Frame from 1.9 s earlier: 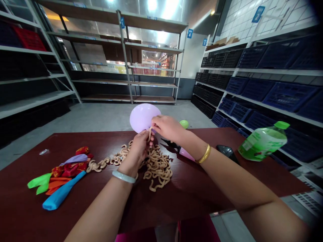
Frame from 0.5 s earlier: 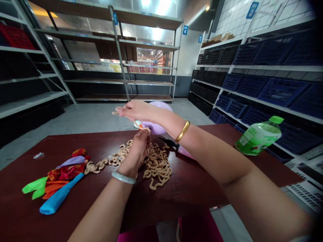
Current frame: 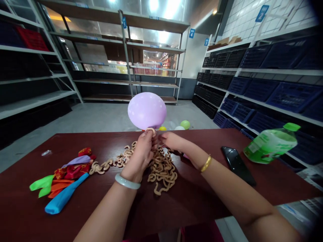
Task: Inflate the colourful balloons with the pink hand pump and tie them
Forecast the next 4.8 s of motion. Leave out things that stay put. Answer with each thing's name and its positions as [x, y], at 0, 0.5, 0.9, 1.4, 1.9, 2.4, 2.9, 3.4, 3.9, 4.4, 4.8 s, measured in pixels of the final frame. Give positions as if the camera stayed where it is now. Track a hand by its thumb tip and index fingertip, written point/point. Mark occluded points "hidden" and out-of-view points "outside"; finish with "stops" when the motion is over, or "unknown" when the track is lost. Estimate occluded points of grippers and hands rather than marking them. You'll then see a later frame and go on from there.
lilac balloon: [147, 111] [170, 108] [162, 112] [167, 117] [167, 121] [164, 118] [170, 118] [160, 116] [164, 114] [167, 111] [164, 113]
curly beige cord: [158, 167] [161, 168] [161, 167] [163, 167] [165, 167] stops
left hand: [158, 131]/[151, 138] [162, 128]/[156, 139] [163, 132]/[158, 140] [162, 135]/[164, 140] [165, 135]/[167, 140] [169, 138]/[170, 142] [168, 134]/[168, 136] [163, 141]/[163, 145] [165, 138]/[165, 143] [167, 137]/[167, 142] [167, 137]/[168, 141]
right hand: [156, 141]/[160, 143] [153, 134]/[153, 137] [163, 135]/[163, 138] [166, 137]/[165, 143] [167, 138]/[163, 138] [167, 137]/[167, 139] [168, 140]/[162, 141] [165, 141]/[165, 138] [170, 138]/[171, 140] [170, 136]/[170, 139] [171, 135]/[169, 134]

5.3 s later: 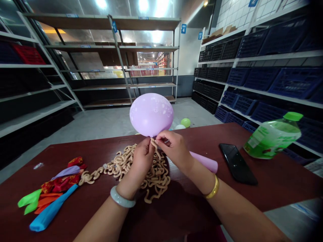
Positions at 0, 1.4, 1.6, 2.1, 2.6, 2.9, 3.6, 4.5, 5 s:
lilac balloon: [151, 115] [147, 120] [153, 120] [148, 117] [146, 121] [145, 121] [149, 116] hidden hidden
curly beige cord: [155, 173] [155, 173] [156, 173] [156, 173] [138, 166] [138, 164] [150, 172] stops
left hand: [154, 141]/[155, 146] [153, 142]/[152, 149] [153, 142]/[153, 150] [152, 140]/[153, 147] [167, 144]/[168, 151] [164, 144]/[164, 153] [157, 143]/[156, 145] [128, 137]/[131, 131] [114, 135]/[117, 130]
right hand: [157, 140]/[154, 141] [156, 141]/[154, 139] [158, 142]/[156, 143] [158, 137]/[161, 137] [168, 129]/[173, 131] [166, 131]/[170, 132] [154, 137]/[159, 138] unknown

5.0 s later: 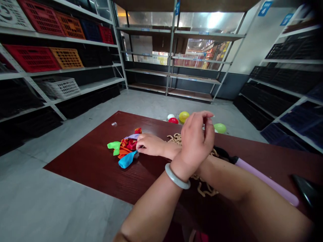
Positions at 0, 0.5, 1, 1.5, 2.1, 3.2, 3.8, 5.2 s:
blue balloon: [127, 160] [173, 149] [226, 137] [214, 132] [198, 123] [216, 125] [210, 116] [224, 124]
pink hand pump: [255, 174] [255, 174] [255, 174] [234, 165] [223, 153] [218, 159] [220, 161] [226, 159]
left hand: [211, 121]/[215, 117] [206, 120]/[210, 135] [217, 132]/[224, 134] [208, 129]/[214, 129] [192, 121]/[197, 119] [218, 125]/[219, 128] [216, 125]/[207, 114] [223, 126]/[223, 128]

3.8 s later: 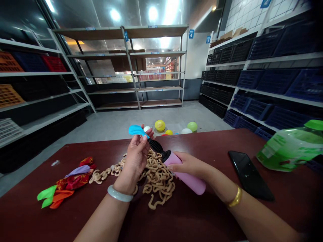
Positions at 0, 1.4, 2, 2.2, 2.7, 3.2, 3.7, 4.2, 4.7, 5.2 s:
blue balloon: [136, 130] [144, 136] [144, 141] [144, 141] [119, 136] [99, 131] [126, 131] [90, 132] [121, 132] [91, 131]
pink hand pump: [177, 164] [177, 161] [176, 162] [176, 162] [163, 153] stops
left hand: [147, 136]/[143, 127] [150, 136]/[155, 136] [155, 138]/[156, 139] [153, 138]/[154, 139] [131, 131]/[132, 135] [114, 130]/[117, 134] [145, 135]/[146, 139] [114, 130]/[114, 134] [142, 135]/[142, 140] [116, 130]/[118, 134]
right hand: [167, 169]/[166, 163] [168, 167]/[165, 158] [166, 169]/[167, 158] [167, 168]/[168, 159] [164, 165]/[165, 149] [169, 165]/[169, 151] [164, 168]/[168, 154] [172, 163]/[174, 152] [167, 164]/[172, 154] [169, 165]/[171, 154]

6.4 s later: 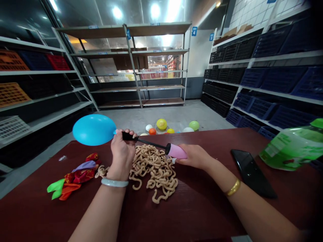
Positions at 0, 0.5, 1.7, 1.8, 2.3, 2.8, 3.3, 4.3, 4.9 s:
blue balloon: [94, 130] [126, 130] [118, 128] [107, 127] [110, 128] [108, 124] [95, 125] [93, 130] [114, 127]
left hand: [122, 126]/[122, 131] [152, 135]/[152, 139] [146, 132]/[145, 136] [137, 130]/[136, 134] [141, 131]/[140, 136] [141, 131]/[139, 135] [131, 128]/[130, 133] [130, 128]/[129, 133] [148, 132]/[146, 137]
right hand: [177, 160]/[178, 151] [172, 163]/[175, 151] [172, 163]/[174, 152] [173, 163]/[175, 152] [175, 163]/[176, 153] [172, 165]/[172, 152] [175, 163]/[177, 153] [177, 162]/[179, 152] [171, 165]/[172, 153]

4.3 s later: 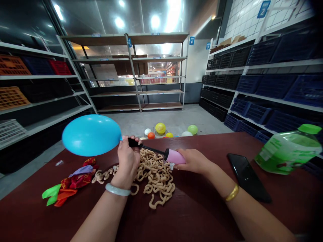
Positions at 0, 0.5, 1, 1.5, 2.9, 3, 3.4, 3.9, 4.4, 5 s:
blue balloon: [92, 135] [113, 132] [93, 134] [118, 129] [102, 127] [91, 129] [97, 129] [107, 125] [84, 133] [109, 131]
left hand: [128, 133]/[128, 138] [146, 137]/[144, 142] [126, 135]/[123, 138] [151, 141]/[149, 144] [137, 135]/[135, 139] [127, 134]/[126, 138] [133, 135]/[132, 140] [148, 139]/[147, 144] [124, 133]/[126, 138] [150, 142]/[149, 145]
right hand: [174, 167]/[176, 157] [168, 170]/[170, 158] [175, 168]/[177, 160] [169, 170]/[171, 159] [170, 171]/[171, 161] [172, 171]/[173, 162] [175, 171]/[177, 162] [169, 172]/[170, 160] [173, 172]/[173, 164] [171, 171]/[171, 158]

